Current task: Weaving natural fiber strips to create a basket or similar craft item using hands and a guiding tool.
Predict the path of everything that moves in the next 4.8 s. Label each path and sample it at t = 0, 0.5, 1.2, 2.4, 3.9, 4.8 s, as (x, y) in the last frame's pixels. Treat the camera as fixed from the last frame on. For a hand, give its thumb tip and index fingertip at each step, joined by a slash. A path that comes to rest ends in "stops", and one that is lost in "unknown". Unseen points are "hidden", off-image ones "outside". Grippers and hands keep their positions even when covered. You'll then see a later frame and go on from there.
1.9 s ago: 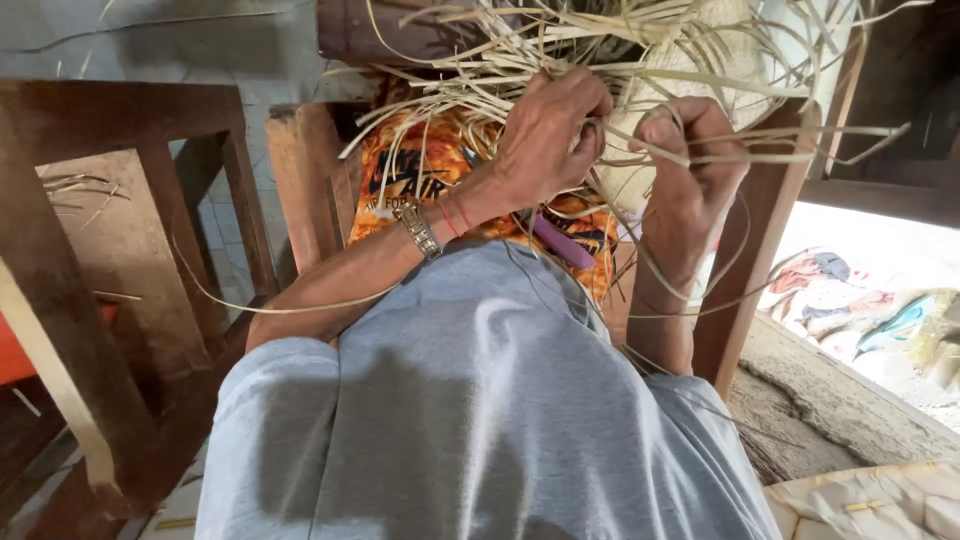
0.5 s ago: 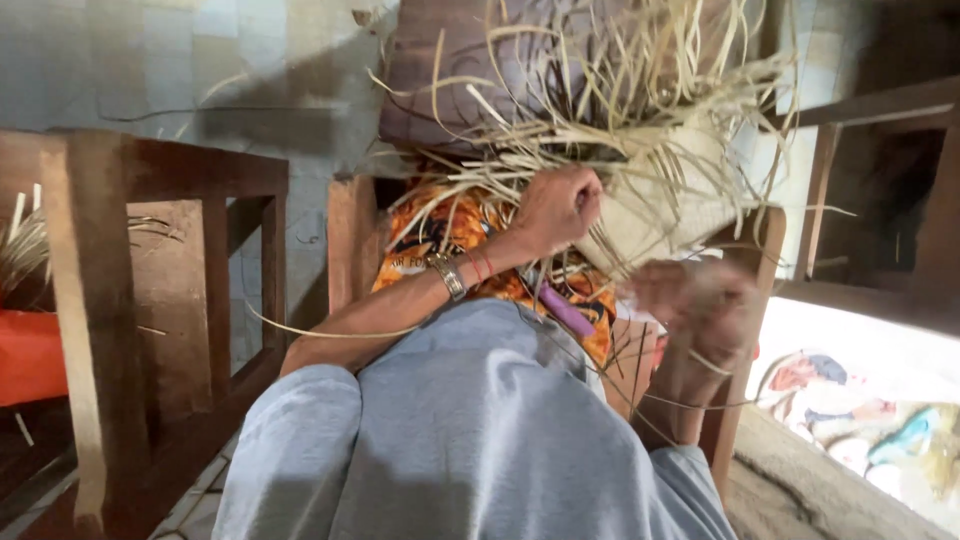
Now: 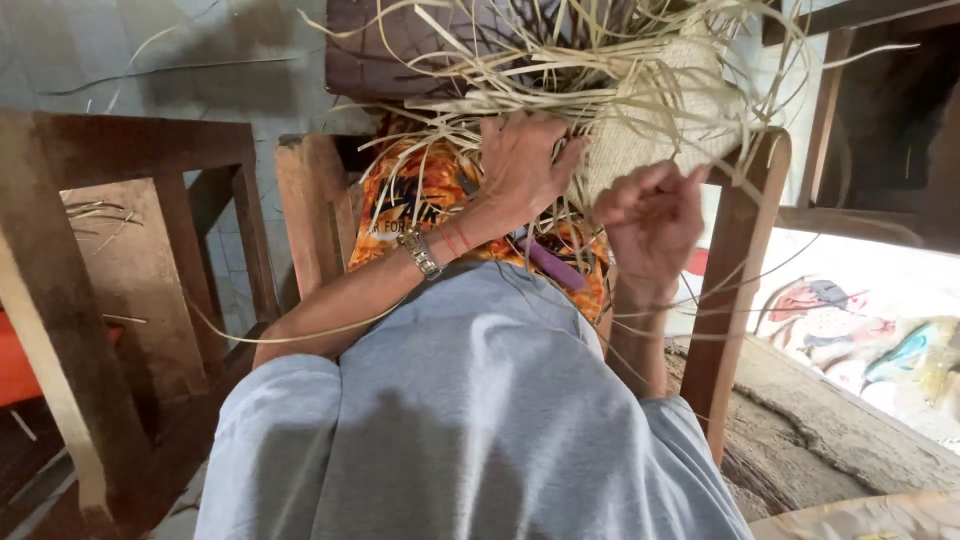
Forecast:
partly woven straw basket: (660, 112) (667, 69) (659, 75) (648, 61) (647, 113) (644, 128)
long thin fiber strips: (622, 225) (596, 133) (593, 133) (608, 135) (784, 117) (672, 160)
left hand: (581, 140)/(563, 154) (580, 125)/(558, 117) (582, 115)/(593, 113) (596, 120)/(611, 109) (581, 130)/(580, 127) (599, 143)/(608, 135)
right hand: (706, 174)/(664, 181) (608, 120)/(610, 110) (599, 128)/(596, 126) (629, 129)/(624, 126) (830, 42)/(812, 63) (663, 109)/(665, 114)

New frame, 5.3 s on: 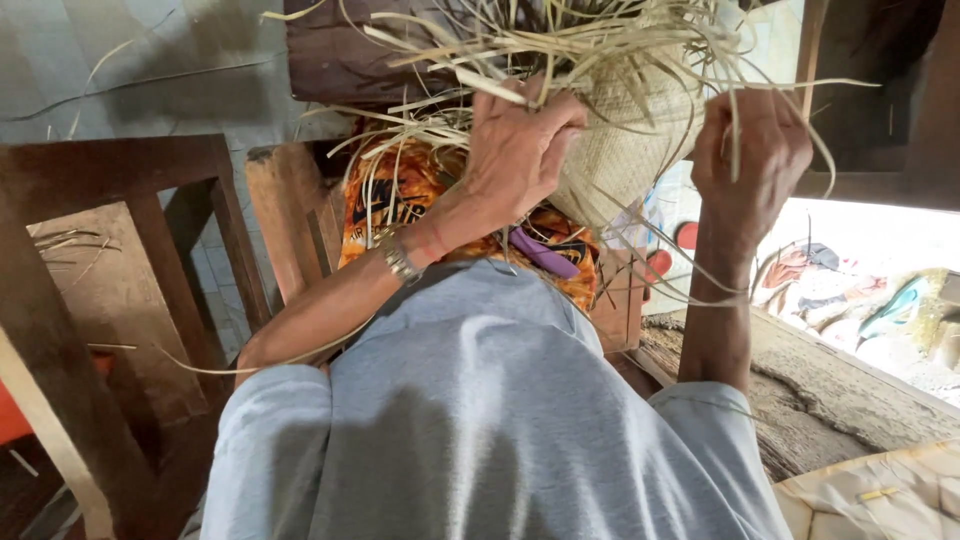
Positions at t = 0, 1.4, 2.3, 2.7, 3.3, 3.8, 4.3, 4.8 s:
long thin fiber strips: (708, 135) (613, 188) (617, 200) (611, 212) (612, 218) (606, 218) stops
left hand: (559, 128)/(575, 122) (607, 172)/(607, 201) (622, 182)/(619, 183) (615, 187)/(605, 198) (612, 194)/(598, 200) (606, 193)/(594, 194) stops
right hand: (724, 94)/(715, 121) (635, 164)/(622, 168) (636, 182)/(638, 178) (633, 194)/(625, 194) (619, 207)/(618, 201) (609, 214)/(607, 208) stops

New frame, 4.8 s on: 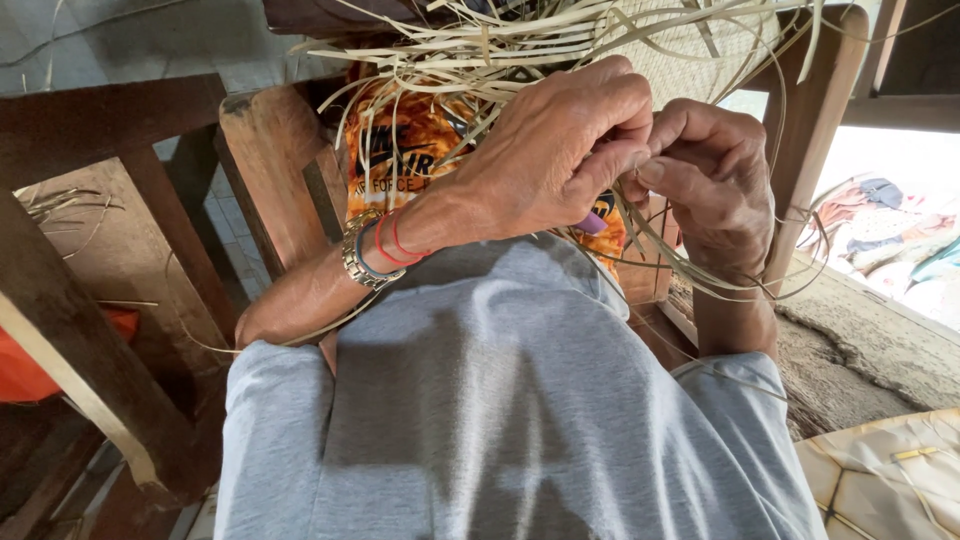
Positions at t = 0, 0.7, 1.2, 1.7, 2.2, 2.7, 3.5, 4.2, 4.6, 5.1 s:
long thin fiber strips: (634, 180) (634, 176) (634, 177) (633, 177) (627, 180) (626, 181) (622, 197) (612, 204) (605, 199) (604, 195)
left hand: (639, 143)/(622, 151) (641, 139)/(621, 147) (639, 137)/(619, 150) (634, 136)/(618, 146) (621, 145)/(610, 156) (599, 149)/(604, 167) (600, 139)/(600, 170) (582, 134)/(583, 171) (585, 144)/(584, 165) (583, 129)/(579, 162)
right hand: (640, 167)/(639, 163) (646, 158)/(640, 152) (642, 157)/(641, 151) (642, 161)/(644, 149) (637, 174)/(640, 170) (632, 171)/(624, 172) (620, 171)/(613, 170) (613, 176)/(602, 177) (611, 184)/(606, 181) (605, 172)/(604, 172)

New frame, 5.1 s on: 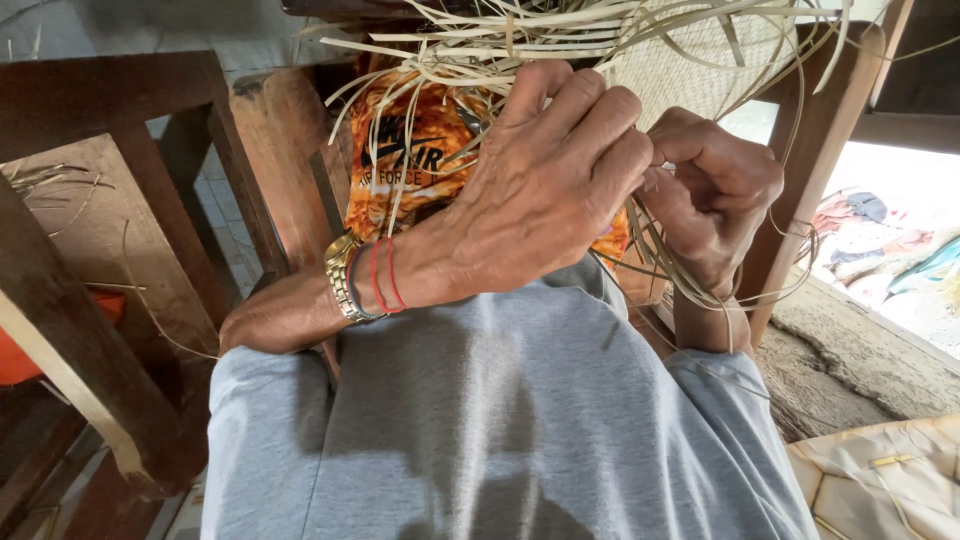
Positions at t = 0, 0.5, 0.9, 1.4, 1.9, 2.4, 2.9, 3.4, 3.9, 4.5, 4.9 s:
long thin fiber strips: (638, 195) (641, 191) (637, 192) (634, 201) (604, 171) (609, 164) (638, 168) stops
left hand: (627, 127)/(618, 160) (623, 126)/(619, 166) (617, 128)/(619, 167) (620, 133)/(614, 167) (650, 46)/(608, 52) (623, 87)/(605, 89) (639, 168)/(631, 167) (637, 147)/(629, 160) (623, 138)/(633, 149) (615, 134)/(622, 161) (608, 139)/(619, 158)
right hand: (636, 172)/(633, 171) (638, 164)/(630, 169) (637, 169)/(629, 171) (631, 177)/(627, 175) (615, 208)/(604, 221) (618, 196)/(611, 202) (642, 178)/(639, 178) (647, 162)/(636, 168) (653, 161)/(641, 167) (653, 159)/(642, 165) (645, 157)/(634, 161)

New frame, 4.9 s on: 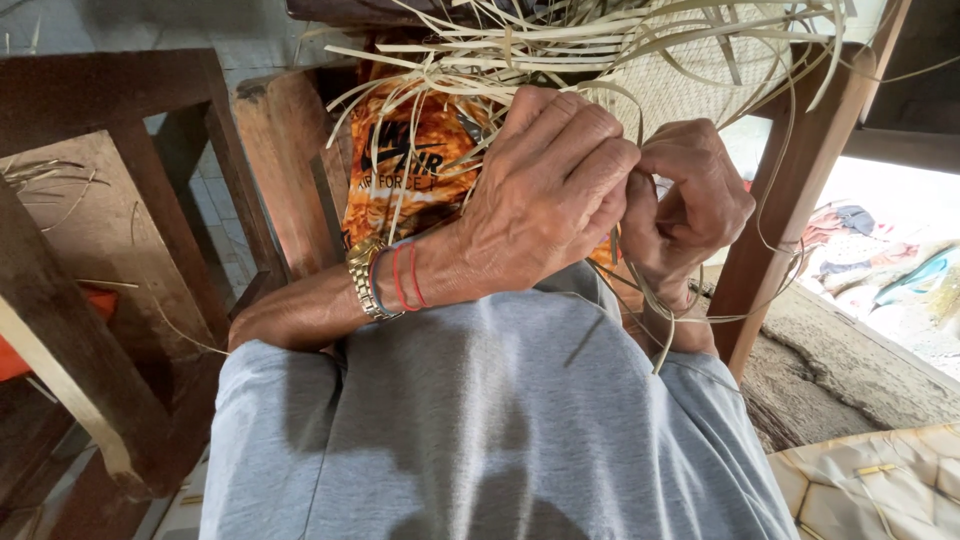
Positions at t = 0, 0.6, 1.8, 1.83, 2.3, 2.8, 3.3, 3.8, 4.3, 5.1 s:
knife with purple handle: (592, 234) (592, 234) (592, 234) (592, 234) (592, 234) (592, 234) (591, 220) (590, 211) (793, 169) (716, 25)
long thin fiber strips: (633, 172) (631, 174) (627, 177) (627, 178) (623, 180) (624, 187) (587, 198) (593, 156) (621, 129) (636, 138)
left hand: (608, 149)/(618, 168) (616, 149)/(605, 176) (607, 171)/(607, 179) (605, 173)/(606, 181) (600, 172)/(594, 182) (581, 135)/(594, 137) (613, 142)/(612, 140) (597, 102)/(606, 95) (604, 101)/(623, 89) (659, 81)/(665, 76)
right hand: (642, 167)/(632, 171) (640, 171)/(631, 175) (639, 162)/(639, 160) (640, 160)/(637, 161) (632, 164)/(626, 163) (671, 187)/(659, 190) (544, 199)/(541, 184) (608, 237)/(618, 207) (791, 216)/(793, 202) (670, 131)/(645, 123)

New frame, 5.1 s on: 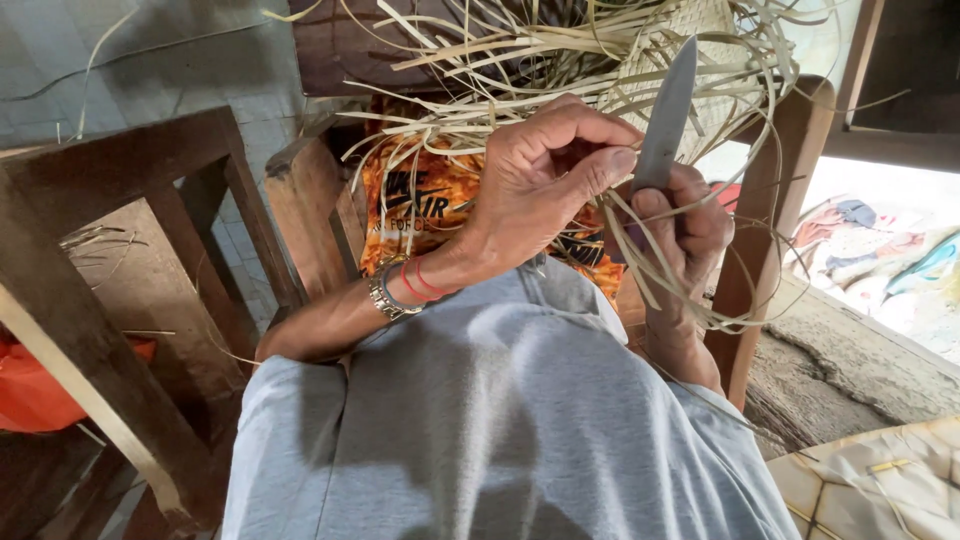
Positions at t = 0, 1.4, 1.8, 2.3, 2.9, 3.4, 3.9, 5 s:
knife with purple handle: (657, 150) (653, 153) (653, 152) (648, 152) (639, 151) (582, 147) (673, 125) (685, 129)
long thin fiber strips: (615, 202) (616, 206) (614, 205) (615, 205) (619, 203) (593, 198) (615, 195) (617, 202)
left hand: (630, 157)/(634, 153) (630, 158)/(632, 160) (628, 158)/(633, 161) (627, 158)/(631, 164) (624, 164)/(623, 172) (599, 166)/(605, 164) (616, 185)/(598, 177) (620, 192)/(607, 184)
right hand: (643, 195)/(624, 182) (638, 197)/(620, 174) (637, 194)/(621, 174) (636, 196)/(615, 178) (637, 190)/(615, 189) (597, 174)/(613, 128) (628, 165)/(621, 156) (636, 173)/(631, 194)

